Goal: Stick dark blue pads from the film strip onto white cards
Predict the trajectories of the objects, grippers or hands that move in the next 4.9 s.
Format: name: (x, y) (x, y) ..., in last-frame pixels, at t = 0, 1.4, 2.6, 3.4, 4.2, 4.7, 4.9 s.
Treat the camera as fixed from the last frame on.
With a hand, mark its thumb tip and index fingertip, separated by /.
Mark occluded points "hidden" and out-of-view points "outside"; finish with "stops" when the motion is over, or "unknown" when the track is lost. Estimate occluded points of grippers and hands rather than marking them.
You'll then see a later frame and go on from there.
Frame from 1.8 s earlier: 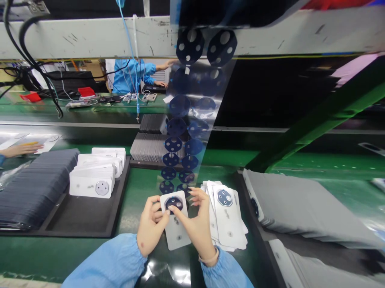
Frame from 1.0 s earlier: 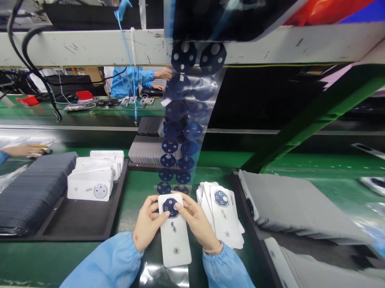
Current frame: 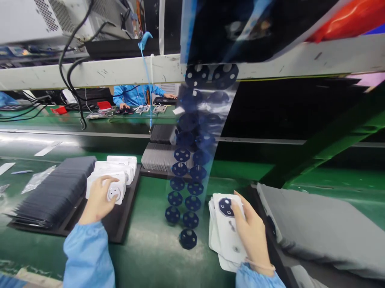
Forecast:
white card: (105, 190) (128, 214) (150, 240) (151, 220) (184, 234) stops
dark blue round pad: (188, 238) (188, 238) (185, 222) (199, 210) (183, 218) stops
left hand: (118, 194)/(120, 183) (132, 188)/(132, 187) (164, 217)/(172, 207) (152, 192)/(153, 189) (179, 213)/(180, 207) (180, 216)/(182, 209) (180, 216)/(182, 209)

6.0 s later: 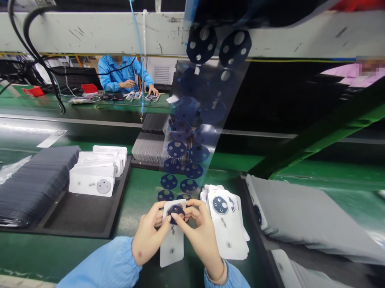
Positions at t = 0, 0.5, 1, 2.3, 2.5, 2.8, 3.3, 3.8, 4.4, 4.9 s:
white card: (173, 233) (173, 232) (174, 235) (179, 244) (177, 244) (174, 226) (223, 216) (229, 223) stops
white card: (91, 184) (91, 184) (91, 184) (91, 184) (91, 184) (91, 184) (91, 186) (88, 176) (144, 229) (162, 241)
dark blue round pad: (176, 214) (174, 211) (173, 214) (180, 219) (179, 219) (172, 205) (220, 196) (224, 203) stops
dark blue round pad: (173, 225) (173, 225) (173, 225) (173, 225) (173, 225) (173, 225) (173, 225) (173, 225) (173, 225) (178, 232)
clear film strip with pads: (196, 124) (196, 124) (196, 124) (196, 124) (196, 124) (196, 124) (196, 124) (196, 124) (196, 124) (193, 138)
left hand: (173, 216)/(173, 206) (171, 212)/(168, 203) (176, 221)/(166, 207) (180, 224)/(176, 212) (178, 224)/(175, 209) (167, 210)/(167, 198) (97, 194)/(91, 178) (98, 181)/(91, 181) (154, 199)/(158, 203) (168, 208)/(167, 220)
right hand: (176, 213)/(186, 205) (173, 216)/(191, 202) (174, 216)/(184, 200) (181, 208)/(180, 206) (184, 208)/(180, 204) (181, 212)/(181, 198) (230, 201)/(232, 193) (227, 198)/(232, 189) (168, 223)/(171, 203) (170, 217)/(172, 213)

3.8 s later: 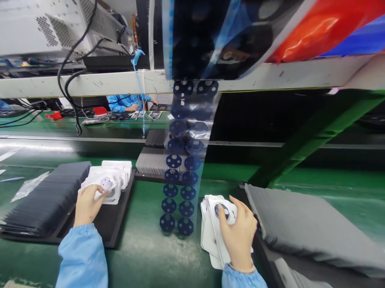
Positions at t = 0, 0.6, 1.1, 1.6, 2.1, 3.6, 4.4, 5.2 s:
white card: (99, 186) (147, 234) (163, 244) (170, 234) (165, 230) (174, 245) stops
clear film strip with pads: (185, 152) (185, 152) (186, 152) (185, 149) (187, 144) stops
left hand: (107, 191)/(101, 191) (156, 207)/(160, 211) (169, 214)/(168, 227) (170, 215)/(171, 220) (167, 212)/(166, 219) (169, 222)/(171, 204) stops
right hand: (222, 206)/(229, 197) (169, 230)/(171, 209) (171, 224)/(172, 220) (172, 224)/(171, 209) (174, 228)/(171, 230) (176, 221)/(184, 225) (176, 222)/(183, 225) (177, 223)/(181, 228)

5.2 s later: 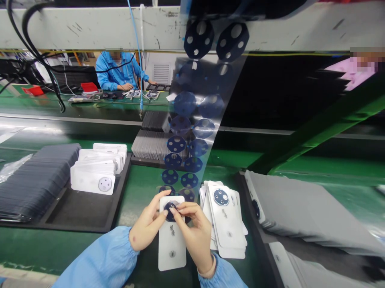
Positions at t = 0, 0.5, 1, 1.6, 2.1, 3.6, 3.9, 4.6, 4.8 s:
white card: (172, 233) (170, 226) (172, 232) (170, 235) (179, 238) hidden (229, 218) stops
white card: (93, 182) (93, 182) (93, 182) (93, 182) (93, 182) (85, 188) (84, 183) (149, 231) (150, 228)
dark blue round pad: hidden hidden hidden hidden hidden (183, 220) (183, 220) (178, 208) (176, 205)
clear film strip with pads: (194, 120) (194, 120) (194, 120) (194, 120) (194, 120) (194, 120) (194, 120) (182, 133) (181, 132)
left hand: (170, 209)/(170, 192) (168, 206)/(164, 187) (175, 218)/(172, 197) (168, 205)/(167, 194) (170, 212)/(171, 200) (101, 193)/(96, 180) (103, 179)/(102, 178) (162, 203)/(166, 207) (158, 196)/(160, 203)
right hand: (176, 210)/(181, 216) (176, 208)/(187, 203) (171, 211)/(178, 199) (174, 213)/(173, 190) (175, 205)/(175, 204) unknown

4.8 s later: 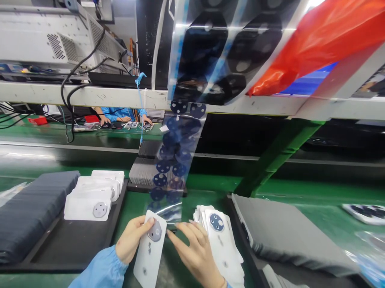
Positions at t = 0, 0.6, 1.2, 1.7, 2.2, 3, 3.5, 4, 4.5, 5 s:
white card: (150, 250) (155, 248) (169, 246) (168, 245) (168, 246) (168, 247) (169, 243) (171, 250) (170, 250) (177, 249)
dark blue round pad: (173, 228) (168, 239) (168, 226) (167, 227) (168, 228) (168, 228) (167, 225) (170, 232) (167, 228) (173, 229)
clear film strip with pads: (174, 162) (177, 151) stops
left hand: (156, 219)/(158, 228) (153, 223)/(158, 223) (161, 223)/(166, 217) (161, 225)/(167, 217) (161, 225)/(167, 215) (161, 225)/(166, 216) (166, 228)/(167, 216) (174, 240)/(169, 229) (164, 228)/(164, 220) (168, 232)/(170, 219)
right hand: (179, 236)/(168, 234) (168, 237)/(176, 236) (167, 225)/(172, 228) (168, 225)/(172, 229) (168, 226)/(172, 229) (167, 226)/(171, 229) (167, 227)/(181, 215) (171, 224)/(172, 231) (171, 228)/(168, 213) (174, 222)/(173, 224)

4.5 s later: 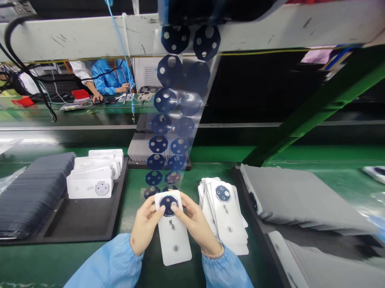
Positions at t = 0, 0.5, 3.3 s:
white card: (173, 228) (180, 225) (234, 210)
white card: (90, 186) (90, 186) (136, 187)
dark blue round pad: (169, 206) (176, 206) (227, 189)
left hand: (166, 205)/(166, 197) (171, 210)/(172, 195) (136, 180)/(141, 177)
right hand: (173, 205)/(170, 190) (176, 198)/(176, 200) (182, 200)/(189, 180)

